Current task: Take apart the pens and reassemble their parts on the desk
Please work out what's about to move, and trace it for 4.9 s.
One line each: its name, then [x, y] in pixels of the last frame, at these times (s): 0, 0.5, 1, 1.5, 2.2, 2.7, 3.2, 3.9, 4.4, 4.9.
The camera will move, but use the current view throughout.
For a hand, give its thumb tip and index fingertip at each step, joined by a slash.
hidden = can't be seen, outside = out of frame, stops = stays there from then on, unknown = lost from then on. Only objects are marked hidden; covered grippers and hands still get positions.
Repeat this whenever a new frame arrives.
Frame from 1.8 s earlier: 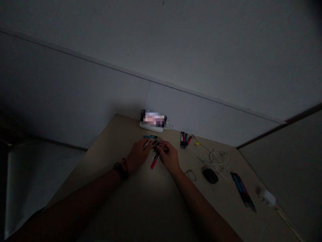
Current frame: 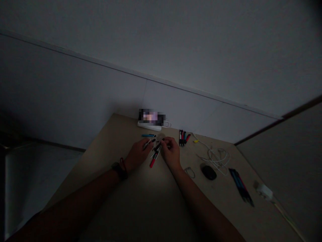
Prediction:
white pen barrel: [147, 143] [150, 143] [152, 145] [155, 144] [154, 143] [156, 145] [150, 141] [154, 139] stops
thin pen ink refill: hidden hidden hidden hidden hidden [164, 141] [156, 149] [154, 152] stops
left hand: [153, 143]/[152, 148] [153, 144]/[153, 150] [155, 147]/[155, 152] [155, 147]/[155, 152] [155, 145]/[154, 150] [156, 146]/[155, 151] [148, 142]/[151, 144] [151, 138]/[148, 138] [154, 140]/[150, 140] [153, 140]/[150, 140]
right hand: [162, 141]/[163, 140] [161, 141]/[159, 140] [159, 141]/[156, 147] [166, 138]/[162, 142] [161, 140]/[157, 146] [167, 138]/[166, 144] [161, 142]/[163, 147] [158, 142]/[155, 142] [166, 137]/[162, 142] [168, 136]/[164, 143]

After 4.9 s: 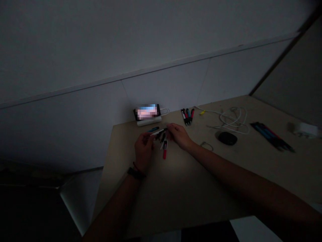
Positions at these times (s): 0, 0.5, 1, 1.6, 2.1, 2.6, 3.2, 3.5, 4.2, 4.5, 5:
white pen barrel: [157, 132] [157, 132] [160, 133] [160, 134] [162, 130] [166, 132] [167, 139] [168, 144] stops
left hand: [154, 135]/[152, 135] [155, 136]/[153, 137] [158, 139]/[156, 138] [160, 140]/[159, 137] [154, 135]/[153, 134] [149, 136]/[149, 135] [149, 139]/[150, 138] [149, 139]/[149, 138] [153, 139]/[155, 136] [159, 142]/[162, 140] [159, 143]/[163, 141]
right hand: [167, 124]/[167, 132] [163, 129]/[160, 125] [164, 128]/[165, 123] [165, 127]/[169, 121] [167, 126]/[169, 123] [167, 126]/[169, 125] [164, 129]/[166, 130] [165, 132]/[165, 132] [165, 129]/[166, 133] stops

